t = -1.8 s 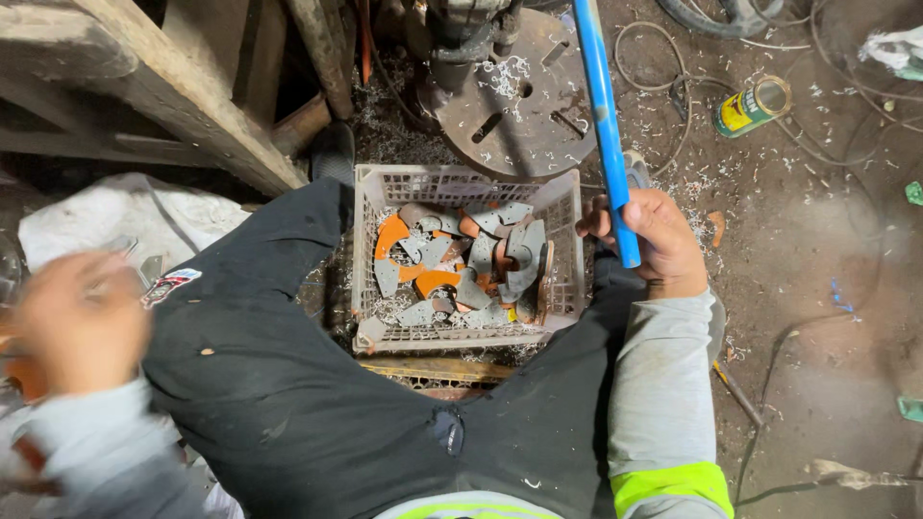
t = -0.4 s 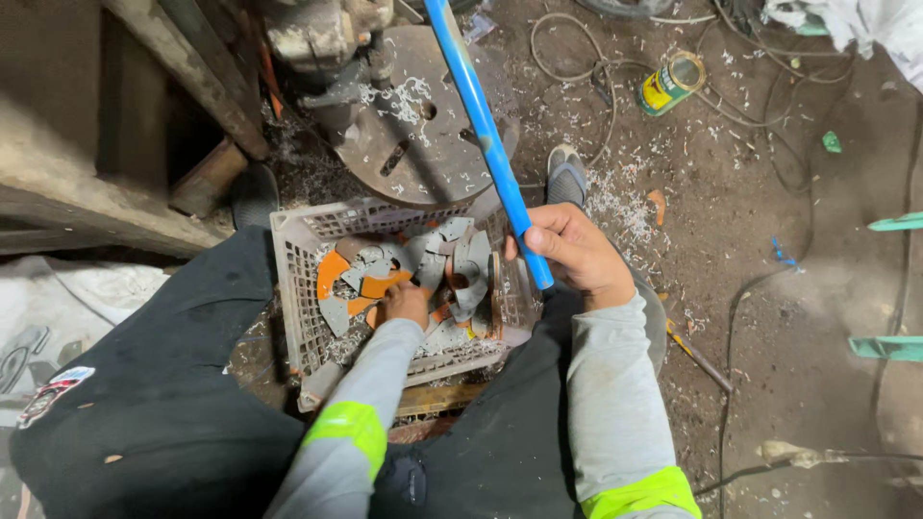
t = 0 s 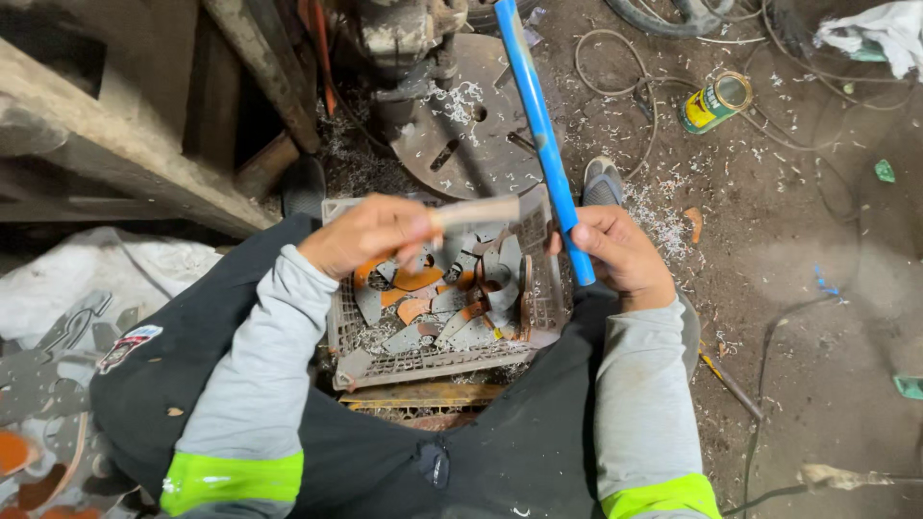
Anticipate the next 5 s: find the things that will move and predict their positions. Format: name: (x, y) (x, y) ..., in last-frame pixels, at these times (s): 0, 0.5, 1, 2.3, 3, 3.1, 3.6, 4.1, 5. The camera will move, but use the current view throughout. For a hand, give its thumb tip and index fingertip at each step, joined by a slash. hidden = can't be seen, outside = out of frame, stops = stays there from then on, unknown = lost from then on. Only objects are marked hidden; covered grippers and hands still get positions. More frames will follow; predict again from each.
blue drill press lever handle: (545, 141) (543, 145) (543, 151) (543, 147) (543, 145) (543, 145) (543, 143) (522, 130) (553, 150)
curved gray and orange plastic piece: (444, 218) (396, 203) (369, 207) (400, 210) (373, 193) (378, 185) (390, 156) stops
left hand: (426, 230)/(435, 252) (396, 226)/(389, 200) (388, 227)/(367, 207) (406, 229)/(370, 141) (377, 216)/(371, 198) (384, 207)/(376, 179) (395, 182)/(389, 157) (392, 183)/(388, 159) (392, 184)/(388, 166)
right hand: (579, 235)/(556, 247) (577, 233)/(554, 246) (579, 236)/(553, 247) (574, 235)/(550, 246) (574, 232)/(550, 246) (575, 231)/(551, 245) (572, 229)/(551, 244) (529, 213)/(523, 219) (595, 238)/(570, 243)

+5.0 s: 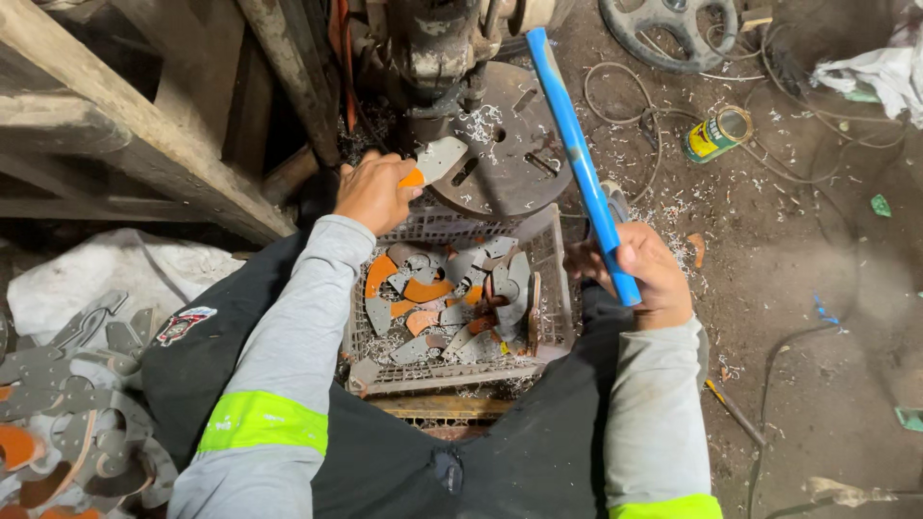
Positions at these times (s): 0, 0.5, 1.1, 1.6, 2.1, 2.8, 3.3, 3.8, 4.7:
blue drill press lever handle: (581, 166) (579, 165) (561, 156) (570, 163) (558, 159) (542, 148) (562, 155) (556, 154) (572, 162)
curved gray and orange plastic piece: (423, 172) (420, 171) (412, 163) (413, 163) (414, 165) (407, 163) (385, 183) (391, 178) (393, 178)
left hand: (416, 193)/(413, 176) (414, 194)/(410, 177) (408, 184)/(403, 161) (408, 182)/(404, 162) (410, 185)/(405, 163) (403, 185)/(401, 163) (380, 206)/(376, 184) (387, 202)/(383, 178) (386, 200)/(385, 176)
right hand: (620, 253)/(593, 257) (616, 254)/(598, 269) (574, 248)/(564, 256) (592, 250)/(578, 264) (569, 249)/(563, 260) (555, 235)/(552, 243) (579, 249)/(570, 259) (568, 248)/(562, 261) (578, 260)/(580, 272)

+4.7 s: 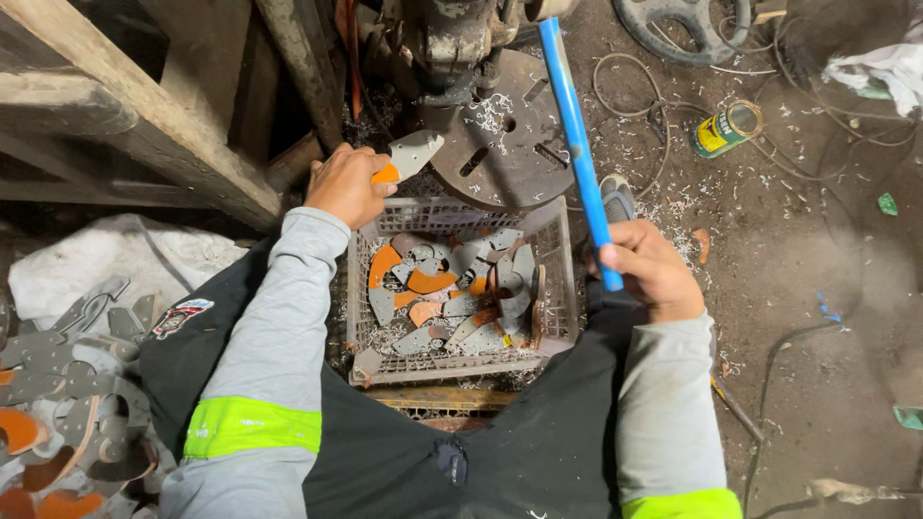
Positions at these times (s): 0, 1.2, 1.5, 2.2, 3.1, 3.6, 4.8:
blue drill press lever handle: (580, 153) (587, 150) (577, 144) (579, 149) (580, 150) (560, 138) (596, 146)
curved gray and orange plastic piece: (397, 167) (404, 190) (448, 205) (418, 154) (410, 141) (411, 142) (384, 176)
left hand: (389, 190)/(388, 165) (403, 224)/(406, 207) (433, 199)/(457, 217) (404, 147)/(419, 158) (396, 142)/(406, 147) (395, 141)/(402, 145) (371, 168)/(386, 177)
right hand: (584, 252)/(585, 265) (615, 254)/(600, 256) (582, 245)/(572, 244) (606, 241)/(581, 251) (611, 247)/(592, 257) (571, 229)/(572, 233) (641, 246)/(619, 265)

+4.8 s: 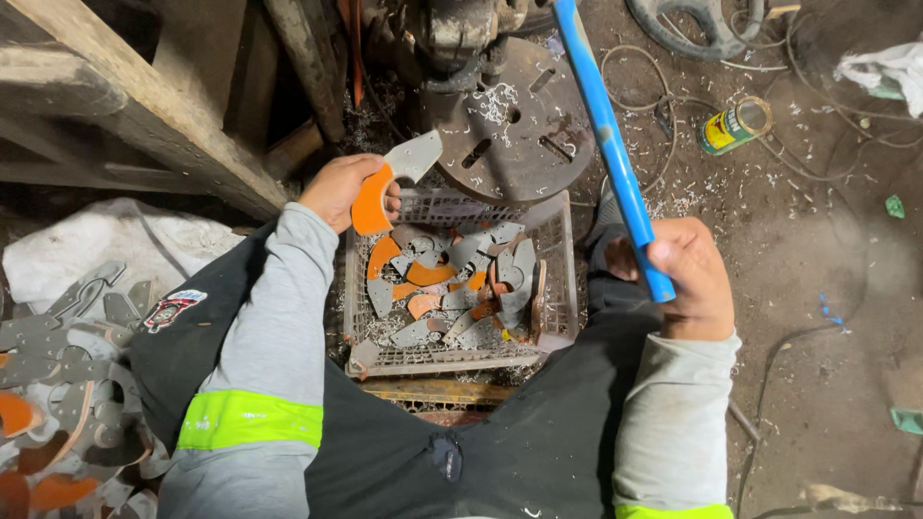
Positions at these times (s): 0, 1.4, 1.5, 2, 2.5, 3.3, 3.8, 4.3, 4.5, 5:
blue drill press lever handle: (613, 146) (601, 146) (604, 149) (595, 143) (588, 139) (601, 141) stops
curved gray and orange plastic piece: (391, 167) outside outside hidden hidden hidden hidden hidden hidden hidden
curved gray and orange plastic piece: (376, 278) (376, 278) (376, 278) (376, 278) (381, 263) (477, 235) (375, 150) (402, 187) (437, 165) (439, 148)
left hand: (377, 159)/(392, 168) (43, 365)/(36, 376) (39, 384)/(32, 393) (444, 281)/(442, 259) (392, 277)/(391, 263) (465, 267)/(470, 236) (381, 184)/(368, 164) (400, 207)/(400, 180) (422, 192)/(424, 163) (423, 173)/(429, 142)
right hand: (655, 251)/(630, 268) (628, 243)/(599, 242) (634, 244)/(604, 246) (627, 248)/(595, 244) (627, 241)/(596, 247) (629, 250)/(599, 247) (625, 250)/(596, 248) (630, 244)/(600, 244) (631, 241)/(600, 240) (620, 247)/(597, 242)

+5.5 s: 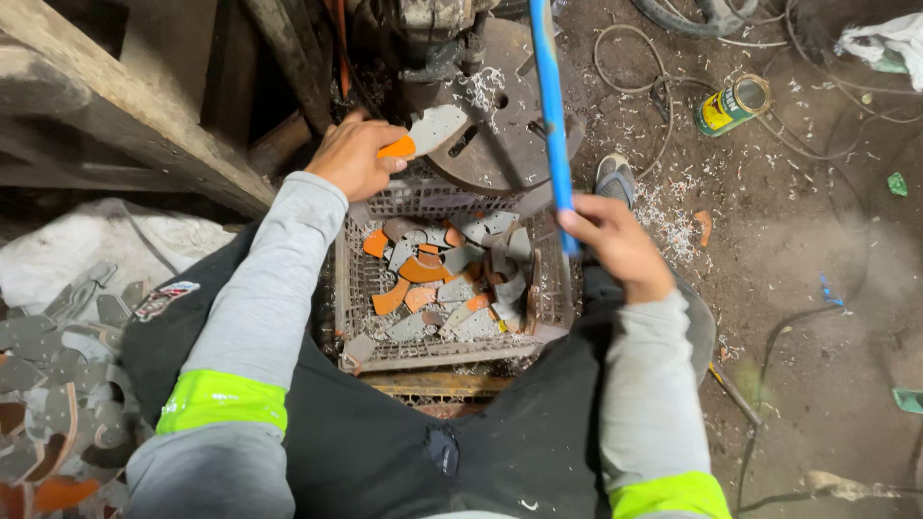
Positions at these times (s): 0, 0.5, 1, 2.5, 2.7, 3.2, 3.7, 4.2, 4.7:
blue drill press lever handle: (554, 123) (550, 120) (542, 117) (584, 139) (559, 128) (562, 132) (573, 130) (565, 126) (561, 123)
curved gray and orange plastic piece: (412, 141) (414, 144) (412, 144) (402, 140) (406, 137) (405, 137) (395, 144) (384, 153) (380, 154)
left hand: (403, 169)/(407, 136) (402, 169)/(408, 140) (402, 169)/(407, 140) (392, 157)/(398, 136) (392, 158)/(398, 135) (391, 156)/(397, 134) (385, 171)/(390, 143) (375, 180)/(376, 147) (373, 183)/(373, 152)
right hand: (563, 222)/(555, 230) (558, 216)/(558, 227) (548, 214)/(552, 230) (623, 255)/(604, 266) (559, 229)/(552, 234) (568, 239)/(562, 250) (605, 249)/(587, 251) (585, 242)/(572, 240) (576, 240)/(564, 243)

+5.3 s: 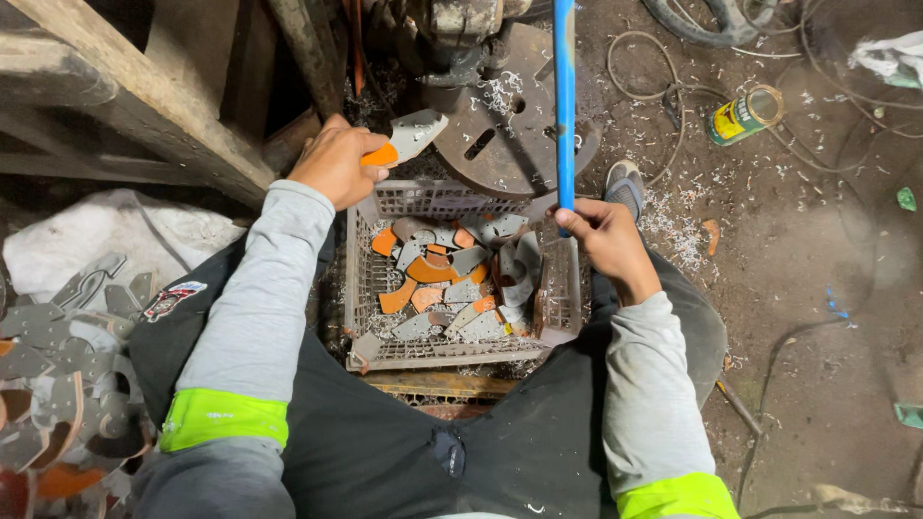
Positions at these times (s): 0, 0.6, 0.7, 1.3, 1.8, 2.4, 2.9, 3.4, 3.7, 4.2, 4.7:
blue drill press lever handle: (564, 112) (589, 137) (582, 135) (556, 114) (583, 134) (599, 138) (590, 136) (564, 124) (600, 138) (589, 137) (596, 134)
curved gray and orange plastic piece: (395, 148) (394, 151) (395, 150) (391, 150) (394, 148) (446, 272) (417, 139) (418, 138) (413, 137) (413, 127) (405, 127)
left hand: (383, 176)/(385, 140) (381, 177)/(383, 142) (382, 177)/(384, 142) (382, 177)/(385, 142) (382, 177)/(384, 140) (418, 273)/(436, 259) (411, 141)/(421, 142) (413, 135)/(419, 140) (407, 131)/(413, 138) (401, 124)/(407, 132) (400, 127)/(404, 136)
right hand: (561, 221)/(555, 220) (596, 243)/(588, 251) (589, 241)/(578, 246) (558, 215)/(562, 224) (589, 243)/(581, 248) (632, 258)/(613, 265) (616, 253)/(596, 250) (573, 233)/(572, 238) (643, 259)/(615, 272) (617, 258)/(594, 254) (628, 255)/(605, 266)

